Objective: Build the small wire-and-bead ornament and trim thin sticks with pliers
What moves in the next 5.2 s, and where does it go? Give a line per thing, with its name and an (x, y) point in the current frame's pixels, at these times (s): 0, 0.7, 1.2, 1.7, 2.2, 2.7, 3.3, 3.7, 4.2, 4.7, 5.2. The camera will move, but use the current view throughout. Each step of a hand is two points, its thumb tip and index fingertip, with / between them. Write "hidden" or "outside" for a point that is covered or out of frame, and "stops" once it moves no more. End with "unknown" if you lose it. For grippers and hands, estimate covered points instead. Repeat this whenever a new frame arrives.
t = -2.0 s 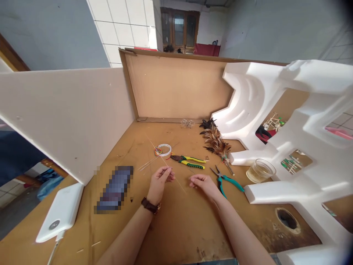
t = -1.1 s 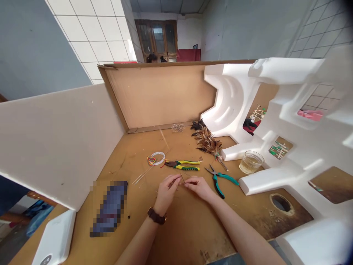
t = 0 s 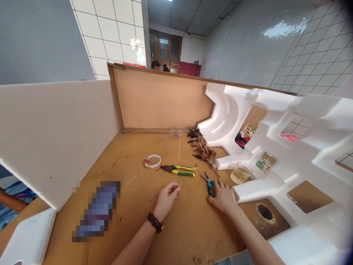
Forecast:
teal-handled needle-nose pliers: (210, 185) (203, 190) (198, 192) (197, 192) (197, 192) (198, 193) (198, 193) (198, 194) (203, 186) (194, 204) (193, 210)
long thin wooden stick: (179, 169) (184, 169) (187, 181) (187, 184) (187, 185) (187, 186) (189, 185) (190, 187) (192, 183) (180, 195) (181, 198)
left hand: (181, 188)/(180, 187) (182, 193)/(184, 192) (186, 198)/(188, 197) (186, 199)/(189, 198) (187, 199)/(188, 199) (186, 199)/(189, 199) (187, 200)/(188, 200) (188, 201)/(188, 202) (189, 203)/(187, 203) (180, 188)/(181, 188) (184, 191)/(180, 192)
right hand: (211, 196)/(215, 182) (207, 201)/(201, 197) (201, 198)/(195, 199) (200, 198)/(196, 199) (200, 199)/(199, 201) (201, 200)/(199, 201) (203, 203)/(199, 201) (200, 199)/(199, 200) (205, 192)/(204, 190) (200, 209)/(199, 205) (199, 214)/(198, 210)

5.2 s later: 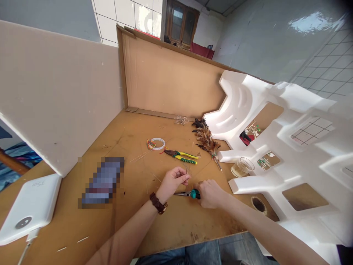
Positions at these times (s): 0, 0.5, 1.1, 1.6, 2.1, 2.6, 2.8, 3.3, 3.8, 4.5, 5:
teal-handled needle-nose pliers: (195, 194) (195, 194) (213, 186) (209, 184) (204, 182) (203, 182) (204, 182) (203, 182) (206, 176) (197, 195) (208, 194)
long thin wooden stick: (187, 182) (183, 178) (180, 169) (192, 169) (194, 175) (194, 177) (194, 176) (195, 176) (198, 174) (188, 182) (180, 170)
left hand: (191, 176)/(186, 177) (184, 172)/(186, 173) (181, 173)/(181, 173) (192, 183)/(192, 183) (194, 187)/(195, 187) (194, 188)/(195, 188) (193, 188)/(195, 188) (193, 189)/(194, 189) (193, 189)/(192, 191) (192, 179)/(191, 181) (182, 171)/(180, 173)
right hand: (201, 199)/(199, 195) (203, 198)/(200, 193) (218, 192)/(216, 189) unknown

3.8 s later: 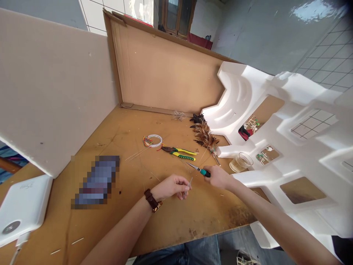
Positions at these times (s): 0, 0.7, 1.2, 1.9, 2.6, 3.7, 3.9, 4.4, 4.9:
teal-handled needle-nose pliers: (204, 172) (195, 192) (207, 190) (211, 186) (212, 186) (191, 167) (198, 164) (207, 172) (208, 177)
long thin wooden stick: (196, 171) (186, 179) (178, 166) (177, 168) (176, 169) (183, 173) (182, 171) (180, 170) (186, 177)
left hand: (190, 186)/(190, 188) (189, 176)/(189, 178) (179, 168)/(178, 169) (178, 169)/(180, 171) (178, 170)/(176, 174) (184, 176)/(187, 180) (182, 172)/(186, 172) (181, 172)/(185, 170) (189, 182)/(192, 182)
right hand: (206, 179)/(206, 179) (200, 196)/(201, 194) (212, 196)/(211, 191) (215, 192)/(215, 188) (215, 192)/(216, 187) (189, 177)/(184, 174) (195, 172)/(190, 166) (209, 178)/(204, 172) (212, 185)/(206, 183)

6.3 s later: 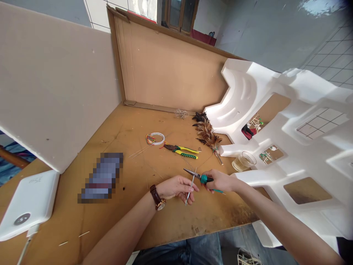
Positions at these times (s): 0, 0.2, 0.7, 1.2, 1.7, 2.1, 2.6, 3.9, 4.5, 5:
right hand: (208, 187)/(205, 187) (207, 189)/(205, 188) (205, 191)/(201, 190) (205, 190)/(200, 189) (206, 189)/(202, 189) (206, 190)/(204, 189) (205, 191)/(202, 189) (203, 188)/(201, 187) (205, 190)/(202, 189) (201, 185)/(200, 181)

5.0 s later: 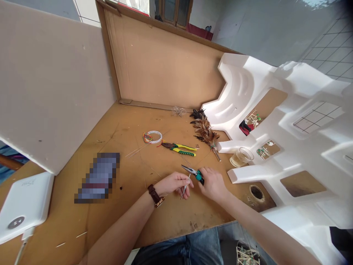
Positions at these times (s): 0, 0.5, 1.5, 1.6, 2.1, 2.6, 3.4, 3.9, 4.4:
teal-handled needle-nose pliers: (199, 176) (216, 170) (216, 175) stops
long thin wooden stick: (189, 178) hidden hidden hidden hidden hidden (192, 157) stops
bunch of short cut sticks: hidden (187, 175) hidden hidden hidden hidden (192, 157) (195, 160) (195, 160)
left hand: (191, 180)/(192, 187) (190, 176)/(191, 182) (188, 162)/(187, 166) (189, 162)/(188, 166) (186, 160)/(184, 164) (189, 161)/(188, 163) (191, 160)/(192, 160) (195, 164)/(194, 167) (195, 164)/(193, 166)
right hand: (199, 182)/(199, 178) (217, 175)/(216, 170) (215, 175)/(217, 171) (215, 175)/(217, 171) (215, 175)/(217, 171) (214, 177)/(218, 170) (193, 158)/(192, 158) stops

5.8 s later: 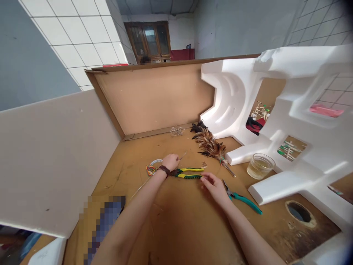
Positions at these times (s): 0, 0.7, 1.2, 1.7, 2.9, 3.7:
long thin wooden stick: (201, 174) (200, 175) (201, 174) (204, 168) (202, 162) (202, 162)
left hand: (178, 161)/(178, 163) (177, 159)/(176, 160) (153, 170)/(151, 173) (156, 181)/(154, 184) (180, 161)/(181, 162) (191, 171)/(191, 171)

